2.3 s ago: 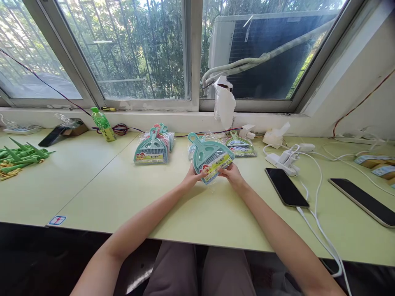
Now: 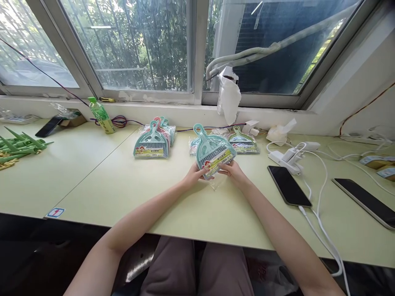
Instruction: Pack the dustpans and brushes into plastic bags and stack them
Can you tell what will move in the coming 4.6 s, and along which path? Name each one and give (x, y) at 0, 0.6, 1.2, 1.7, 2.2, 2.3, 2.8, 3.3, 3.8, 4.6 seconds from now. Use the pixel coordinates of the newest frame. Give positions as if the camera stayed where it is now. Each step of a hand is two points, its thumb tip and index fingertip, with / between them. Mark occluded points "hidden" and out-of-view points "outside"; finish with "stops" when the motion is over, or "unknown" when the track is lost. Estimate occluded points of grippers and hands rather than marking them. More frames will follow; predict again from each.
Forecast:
bagged teal dustpan and brush set: (214, 153) (212, 153) (201, 154) (205, 156) (208, 158) (208, 158) (210, 159) (210, 156) (205, 153) (209, 152)
left hand: (212, 169)/(211, 163) (211, 168)/(209, 162) (192, 161)/(194, 156) (195, 163)/(198, 161) (201, 171)/(202, 166) (202, 172)/(203, 166) (204, 169)/(201, 159) (204, 163)/(189, 149) (196, 157)/(190, 150) (201, 161)/(195, 151)
right hand: (218, 164)/(220, 159) (220, 160)/(220, 158) (231, 158)/(227, 149) (226, 159)/(222, 157) (229, 157)/(224, 154) (228, 157)/(223, 154) (224, 160)/(226, 152) (226, 158)/(226, 154) (218, 160)/(219, 153) (220, 159)/(219, 161)

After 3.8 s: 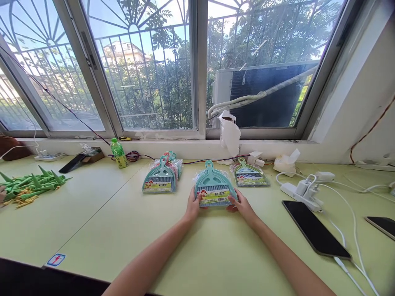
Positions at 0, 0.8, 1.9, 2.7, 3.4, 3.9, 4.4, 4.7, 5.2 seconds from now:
bagged teal dustpan and brush set: (214, 187) (218, 186) (155, 186) (161, 180) stops
teal dustpan: (210, 174) (210, 174) (210, 174) (210, 174) (213, 179) (221, 195) (224, 195) (220, 191) (223, 187)
teal hand brush with blue bristles: hidden hidden (213, 176) (213, 176) (212, 176) (217, 190) (218, 188) (216, 184) (219, 180)
yellow printed label card: hidden hidden (213, 183) (213, 183) (212, 184) (215, 200) (219, 197) (220, 191) (223, 191)
clear plastic bag: hidden hidden (214, 177) (214, 177) (212, 178) (217, 193) (219, 191) (217, 187) (220, 183)
left hand: (205, 192)/(199, 183) (211, 196)/(204, 185) (147, 194)/(143, 190) (151, 188)/(150, 178) (159, 191)/(160, 183) (188, 195)/(191, 190) (206, 194)/(208, 192) (206, 194)/(206, 189) (214, 203)/(213, 190)
right hand: (228, 195)/(228, 186) (229, 194)/(230, 195) (224, 201)/(221, 204) (224, 201)/(221, 205) (222, 192)/(220, 183) (231, 206)/(227, 196) (236, 202)/(229, 203) (229, 204)/(225, 205) (232, 195)/(230, 196)

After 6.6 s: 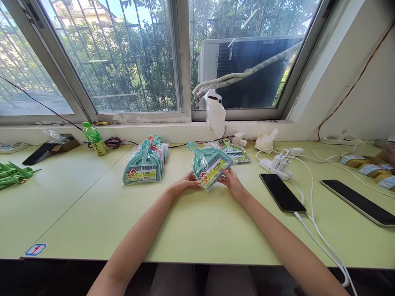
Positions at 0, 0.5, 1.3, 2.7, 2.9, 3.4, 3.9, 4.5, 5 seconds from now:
teal dustpan: (210, 165) (213, 168) (214, 183) (221, 167) (215, 171) (211, 180) (205, 175) (207, 177) (207, 178)
teal hand brush with blue bristles: (209, 164) (212, 166) (212, 183) (219, 166) (214, 171) (209, 178) (204, 174) (206, 176) (207, 177)
yellow printed label card: (214, 173) (218, 175) (223, 185) (226, 172) (220, 176) (220, 199) (231, 183) (242, 168) (252, 166)
clear plastic bag: (210, 166) (213, 169) (204, 179) (182, 162) stops
left hand: (202, 183)/(204, 173) (196, 167)/(201, 178) (197, 171)/(197, 173) (193, 175)/(195, 172) (202, 172)/(203, 166) (196, 169)/(198, 168) (189, 167)/(192, 166) (193, 169)/(195, 167) (194, 170)/(197, 168)
right hand: (221, 169)/(221, 165) (220, 172)/(224, 168) (222, 180)/(219, 173) (230, 169)/(232, 165) (225, 172)/(225, 167) (249, 161)/(246, 164) unknown

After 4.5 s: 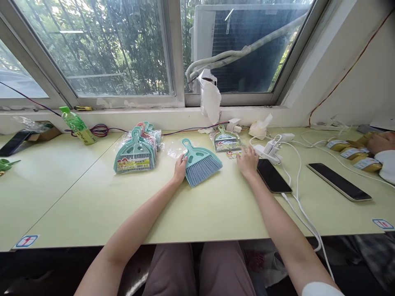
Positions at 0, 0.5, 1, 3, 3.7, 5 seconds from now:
teal dustpan: (201, 164) (201, 165) (209, 176) (204, 169) (193, 167) (204, 171)
teal hand brush with blue bristles: (199, 163) (200, 164) (207, 174) (237, 156) (230, 174) (223, 174)
yellow printed label card: (235, 154) (245, 152) (246, 156) stops
left hand: (186, 156)/(189, 154) (187, 157)/(190, 155) (199, 164)/(201, 164) (189, 160)/(192, 157) (178, 155)/(181, 157) (192, 162)/(191, 164)
right hand: (238, 153)/(241, 148) (239, 154)/(240, 158) (209, 163)/(210, 162) (237, 144)/(235, 152) (230, 162)/(234, 164) (219, 163)/(223, 162)

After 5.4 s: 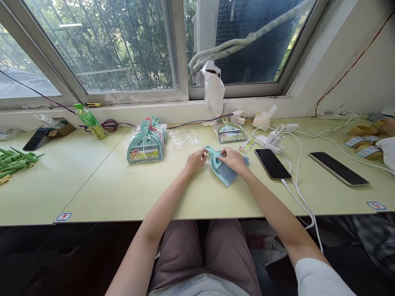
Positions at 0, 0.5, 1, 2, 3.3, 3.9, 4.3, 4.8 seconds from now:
teal dustpan: (225, 167) (223, 169) (226, 168) (219, 160) (199, 149) (204, 152) (207, 152) (209, 150)
teal hand brush with blue bristles: (222, 168) (222, 170) (227, 168) (219, 159) (199, 148) (203, 151) (206, 151) (207, 149)
yellow printed label card: (246, 146) (246, 146) (246, 146) (251, 141) (225, 149) (210, 156) (213, 152) (214, 151)
left hand: (207, 156)/(208, 153) (202, 156)/(208, 155) (205, 158)/(209, 156) (209, 154)/(207, 149) (193, 149)/(190, 146) (195, 148)/(194, 145) (200, 148)/(197, 146) (199, 147)/(196, 146)
right hand: (219, 157)/(222, 156) (212, 160)/(215, 159) (216, 160)/(218, 159) (240, 145)/(240, 140) (226, 148)/(225, 148) (210, 155)/(207, 147) (209, 155)/(212, 143) (220, 147)/(228, 134)

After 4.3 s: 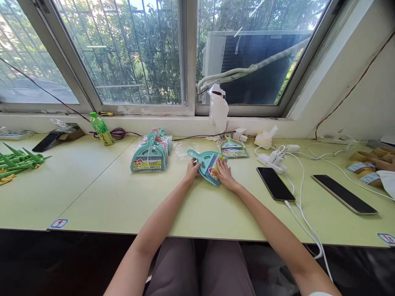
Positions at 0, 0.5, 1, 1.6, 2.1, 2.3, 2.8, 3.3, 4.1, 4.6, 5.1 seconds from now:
teal dustpan: (210, 166) (213, 164) (211, 164) (212, 164) (217, 161) (219, 160) (216, 164) (213, 165) (214, 158) (209, 162) (214, 158)
teal hand brush with blue bristles: (209, 165) (211, 164) (209, 163) (210, 163) (216, 160) (218, 160) (215, 163) (212, 164) (212, 157) (208, 160) (213, 156)
yellow printed label card: (217, 167) (218, 166) (217, 166) (218, 165) (224, 164) (225, 162) (222, 164) (220, 166) (220, 162) (216, 165) (221, 161)
clear plastic bag: (183, 150) (183, 150) (183, 150) (183, 150) (186, 152) (184, 156) (184, 161) (181, 158) (186, 139) (188, 143) (192, 142)
left hand: (204, 162)/(201, 159) (203, 161)/(200, 159) (202, 161)/(199, 159) (193, 154)/(196, 156) (195, 166)/(194, 159) (187, 161)/(187, 157) (195, 167)/(195, 166) (190, 160)/(192, 161) (192, 161)/(180, 149) (185, 165)/(190, 152) (197, 159)/(193, 149)
right hand: (213, 169)/(216, 158) (223, 163)/(231, 150) (220, 168)/(220, 162) (220, 168)/(222, 162) (225, 166)/(228, 160) (226, 165)/(229, 160) (224, 167)/(226, 161) (222, 168)/(224, 162) (221, 165)/(224, 160) (218, 166)/(221, 161) (221, 165)/(224, 160)

